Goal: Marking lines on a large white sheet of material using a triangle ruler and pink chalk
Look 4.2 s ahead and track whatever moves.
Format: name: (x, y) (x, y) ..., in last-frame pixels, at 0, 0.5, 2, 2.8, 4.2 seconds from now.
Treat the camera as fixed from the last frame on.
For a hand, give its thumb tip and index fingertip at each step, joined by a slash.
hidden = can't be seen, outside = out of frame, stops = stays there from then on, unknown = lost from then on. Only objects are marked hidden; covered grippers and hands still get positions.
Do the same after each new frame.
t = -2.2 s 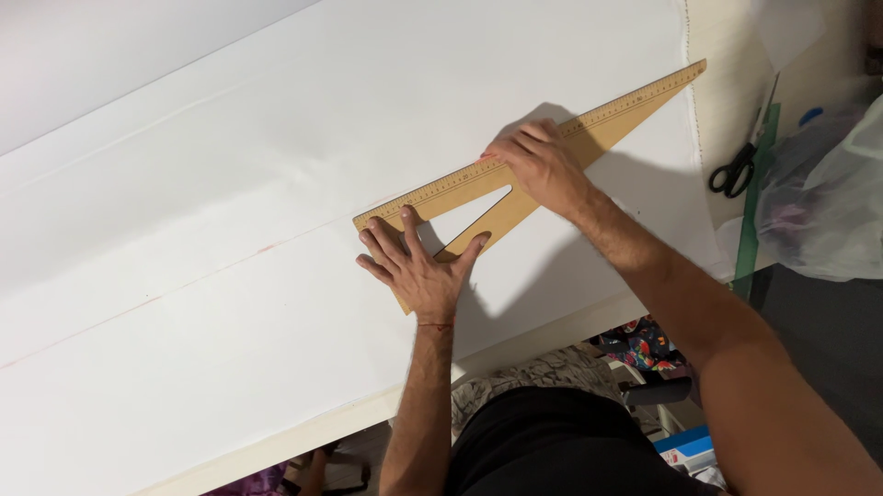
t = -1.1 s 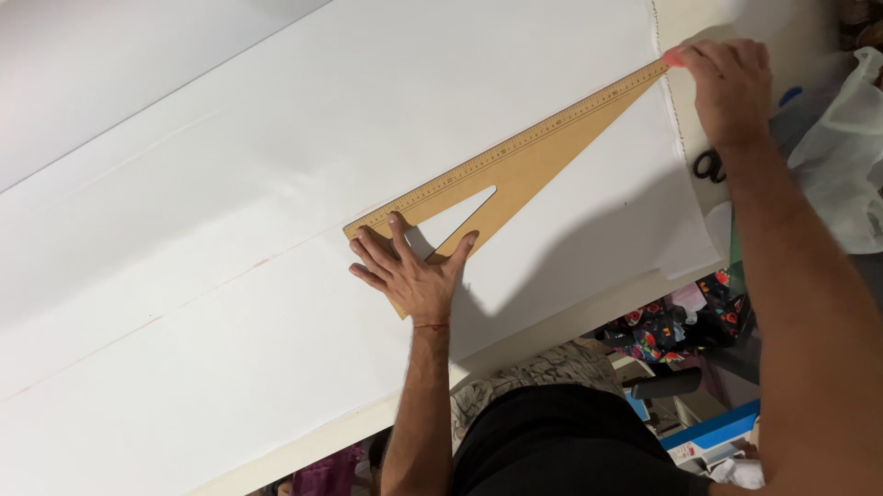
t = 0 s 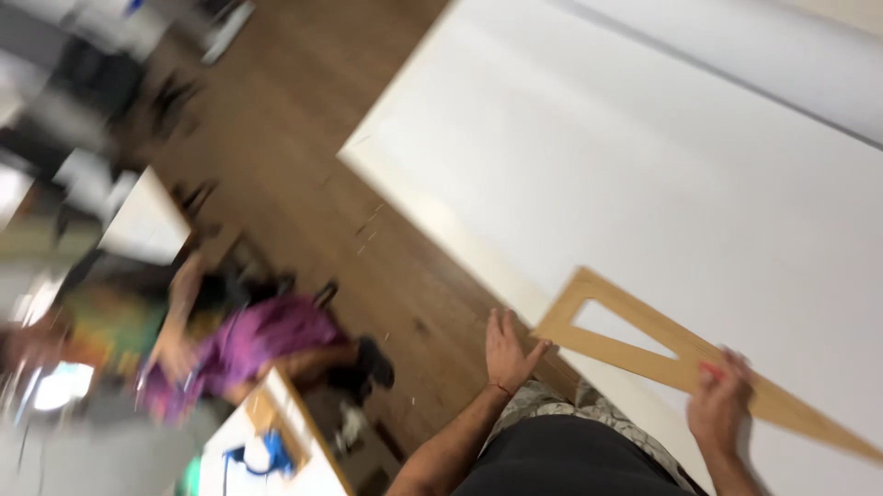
tan triangle ruler: (687, 364) (678, 315) (468, 167) (456, 173) (438, 175)
pink tailor's chalk: (711, 371) (695, 318) (479, 194) (467, 207) (450, 210)
left hand: (552, 346)/(506, 311) (464, 395)/(441, 389) (394, 179)/(397, 147) (381, 176)/(381, 149) (369, 180)/(369, 149)
right hand: (711, 367)/(722, 355) (692, 315)/(719, 316) (473, 195)/(484, 194) (460, 205)/(464, 211) (448, 209)/(456, 206)

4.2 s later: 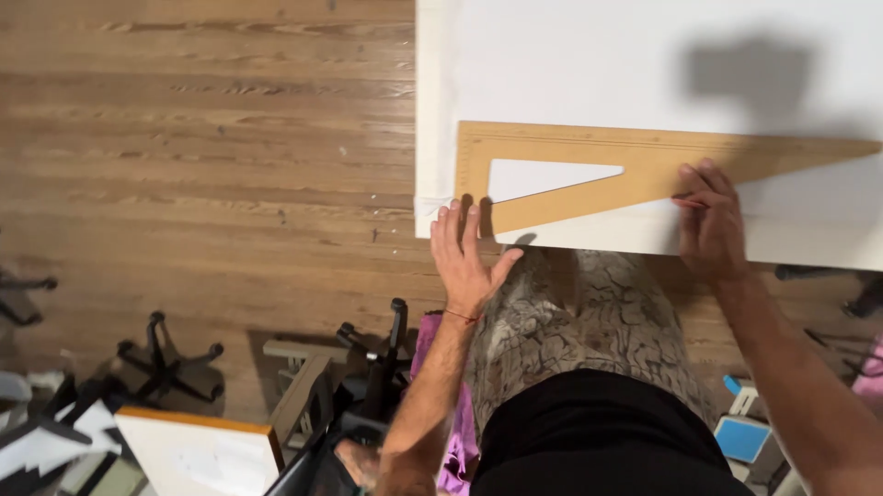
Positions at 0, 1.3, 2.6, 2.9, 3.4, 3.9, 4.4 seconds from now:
tan triangle ruler: (640, 167) (645, 151) (603, 166) (602, 171) (620, 177) (615, 173) (605, 172)
pink tailor's chalk: (687, 201) (579, 100) (600, 77) (607, 75) stops
left hand: (522, 251)/(476, 205) (565, 196)/(515, 122) (561, 224)/(522, 132) (564, 225)/(523, 132) stops
right hand: (689, 205)/(686, 188) (577, 103)/(573, 76) (612, 68)/(606, 68) (626, 57)/(612, 67) (607, 85)/(623, 42) (606, 74)/(614, 53) (606, 75)/(613, 51)

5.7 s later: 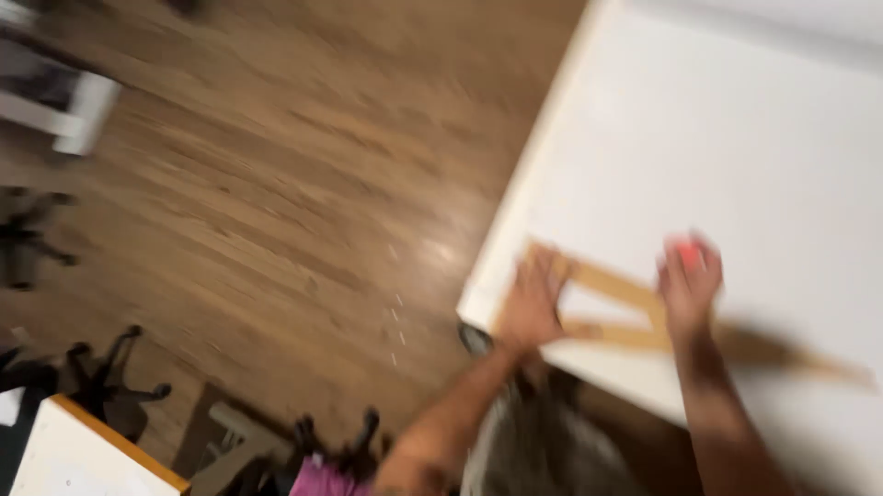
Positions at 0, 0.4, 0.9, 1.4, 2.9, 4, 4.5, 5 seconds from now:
tan triangle ruler: (668, 322) (676, 312) (666, 299) (664, 301) (692, 323) (751, 339) (761, 336) (750, 330)
pink tailor's chalk: (688, 255) (622, 243) (617, 253) (615, 248) (762, 306) (827, 323) (781, 296) (685, 267)
left hand: (596, 327)/(574, 256) (604, 324)/(572, 261) (604, 317)/(577, 257) (603, 324)/(578, 261) (621, 332)/(591, 264) (680, 353)/(650, 277) stops
right hand: (674, 245)/(694, 233) (620, 247)/(624, 229) (611, 249)/(611, 234) (610, 244)/(604, 234) (761, 303)/(775, 297) (841, 327)/(811, 332) (764, 282)/(779, 279) (675, 263)/(675, 255)

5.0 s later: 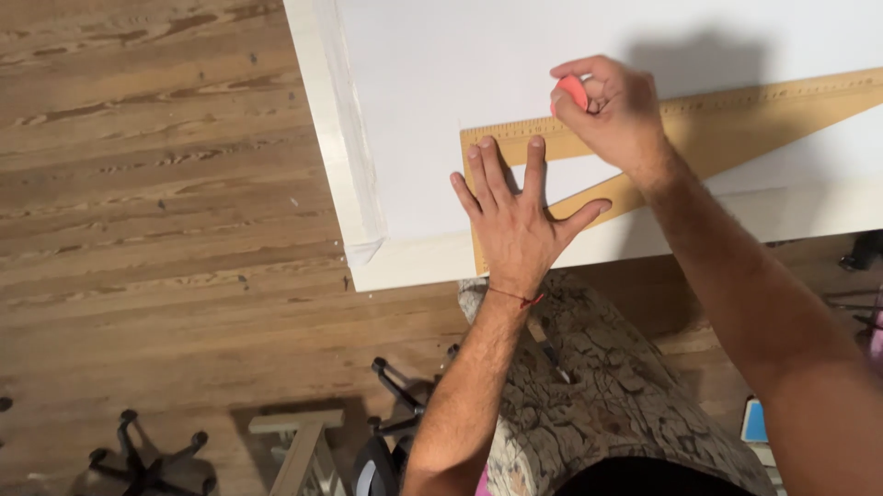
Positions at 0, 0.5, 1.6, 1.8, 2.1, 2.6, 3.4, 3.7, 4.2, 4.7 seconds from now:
tan triangle ruler: (676, 141) (673, 137) (689, 137) (683, 144) (756, 142) (793, 124) (801, 124) stops
pink tailor's chalk: (573, 91) (573, 84) (594, 62) (705, 81) (806, 94) (839, 76) (856, 87) (861, 82) (854, 81) (684, 76)
left hand: (609, 207)/(534, 136) (606, 204)/(534, 136) (610, 206)/(534, 135) (610, 208)/(536, 140) (674, 205)/(604, 132) (708, 193)/(638, 120) (719, 195)/(642, 120) (715, 192)/(640, 114) stops
right hand: (558, 92)/(555, 81) (560, 89)/(555, 77) (594, 65)/(592, 53) (701, 76)/(708, 71) (804, 91)/(797, 90) (840, 76)/(828, 75) (857, 84)/(843, 77) (860, 79)/(848, 76) (857, 80)/(843, 75) (668, 75)/(672, 78)

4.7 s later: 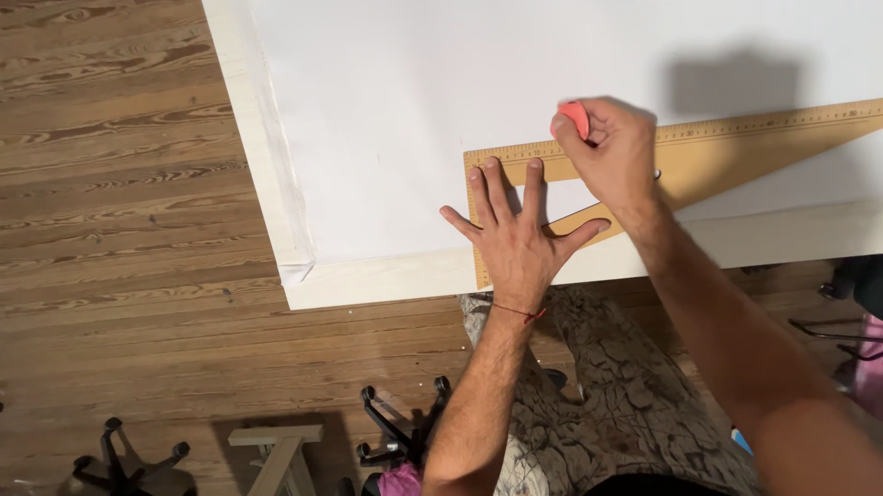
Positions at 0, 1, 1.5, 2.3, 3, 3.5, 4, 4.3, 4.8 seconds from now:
tan triangle ruler: (676, 163) (665, 167) (673, 163) (773, 151) (774, 152) (771, 148) (783, 146) stops
pink tailor's chalk: (574, 118) (575, 113) (596, 101) (817, 104) (819, 108) (752, 88) (654, 106) (651, 111) (651, 99)
left hand: (608, 225)/(534, 157) (610, 221)/(536, 158) (610, 225)/(537, 156) (700, 214)/(629, 145) (697, 214)/(625, 144) stops
right hand: (560, 117)/(564, 120) (567, 111)/(577, 125) (590, 96)/(595, 106) (822, 98)/(809, 104) (821, 105)/(812, 106) (740, 79)/(745, 83) (649, 102)/(657, 116) (647, 107)/(657, 121) (647, 102)/(661, 112)

